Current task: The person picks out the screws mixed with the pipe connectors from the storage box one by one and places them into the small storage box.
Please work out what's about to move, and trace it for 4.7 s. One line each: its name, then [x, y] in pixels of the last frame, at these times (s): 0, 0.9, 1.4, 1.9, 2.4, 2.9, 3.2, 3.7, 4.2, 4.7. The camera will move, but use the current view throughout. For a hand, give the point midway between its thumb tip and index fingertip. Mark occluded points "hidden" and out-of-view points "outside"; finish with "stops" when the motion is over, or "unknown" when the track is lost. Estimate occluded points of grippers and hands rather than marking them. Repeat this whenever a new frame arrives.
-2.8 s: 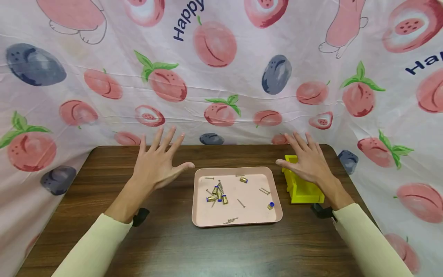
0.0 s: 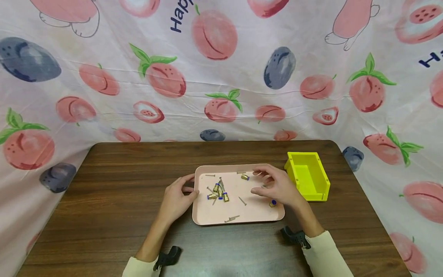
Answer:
long silver screw: [242, 201] [242, 201] [242, 201] [242, 201] [242, 201] [241, 201] [239, 202] [240, 199] [240, 192] [241, 189]
right hand: [244, 179] [236, 181] [233, 191] [233, 197] [233, 199] [234, 199] [234, 199] [237, 196] [238, 190] [238, 187]

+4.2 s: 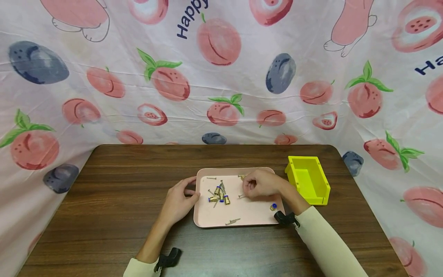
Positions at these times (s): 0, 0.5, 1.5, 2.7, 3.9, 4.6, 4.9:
long silver screw: [242, 195] [242, 192] [247, 183] [259, 174] [289, 166] [306, 165] [308, 167]
right hand: [240, 193] [240, 190] [243, 183] [256, 175] [284, 168] [303, 166] [305, 168]

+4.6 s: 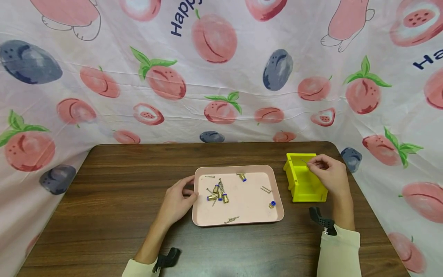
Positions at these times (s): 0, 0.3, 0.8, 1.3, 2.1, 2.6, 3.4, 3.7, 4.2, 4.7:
long silver screw: [304, 162] [306, 163] [302, 183] [302, 183] hidden hidden hidden hidden hidden hidden
right hand: [301, 163] [303, 165] [302, 166] [295, 162] [274, 165] [265, 169] [260, 176] [258, 178] [255, 183] [255, 184]

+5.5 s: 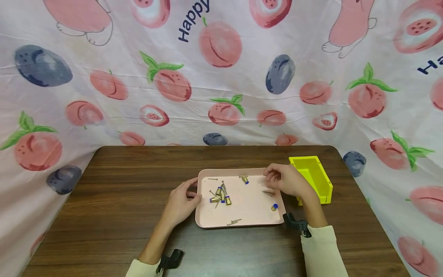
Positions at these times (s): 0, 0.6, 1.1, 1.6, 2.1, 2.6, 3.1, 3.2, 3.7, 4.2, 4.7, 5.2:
long silver screw: [269, 192] hidden hidden hidden hidden hidden [266, 192] [265, 192] [262, 190] [263, 191] [263, 189] [263, 182]
right hand: [259, 181] [256, 183] [257, 187] [258, 189] [259, 190] [261, 193] [257, 191] [257, 191] [254, 189] [256, 191] [256, 189] [255, 184]

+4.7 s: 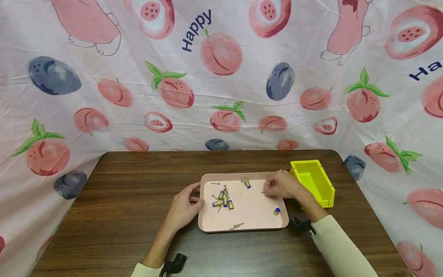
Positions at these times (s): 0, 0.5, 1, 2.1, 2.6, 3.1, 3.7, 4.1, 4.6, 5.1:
long silver screw: [264, 192] [264, 185] [264, 183] [289, 174] [305, 173] [309, 173] hidden hidden hidden hidden
right hand: [258, 192] [257, 187] [256, 185] [282, 177] [298, 174] [301, 174] [301, 174] [292, 174] [276, 181] [271, 181]

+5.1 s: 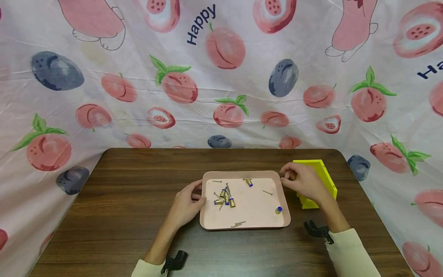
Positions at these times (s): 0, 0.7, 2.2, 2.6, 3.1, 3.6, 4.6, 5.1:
long silver screw: [267, 192] [267, 192] [267, 191] [267, 186] [271, 181] [274, 178] [286, 172] [301, 171]
right hand: [273, 177] [262, 184] [263, 192] [264, 188] [266, 183] [268, 179] [281, 175] [296, 173]

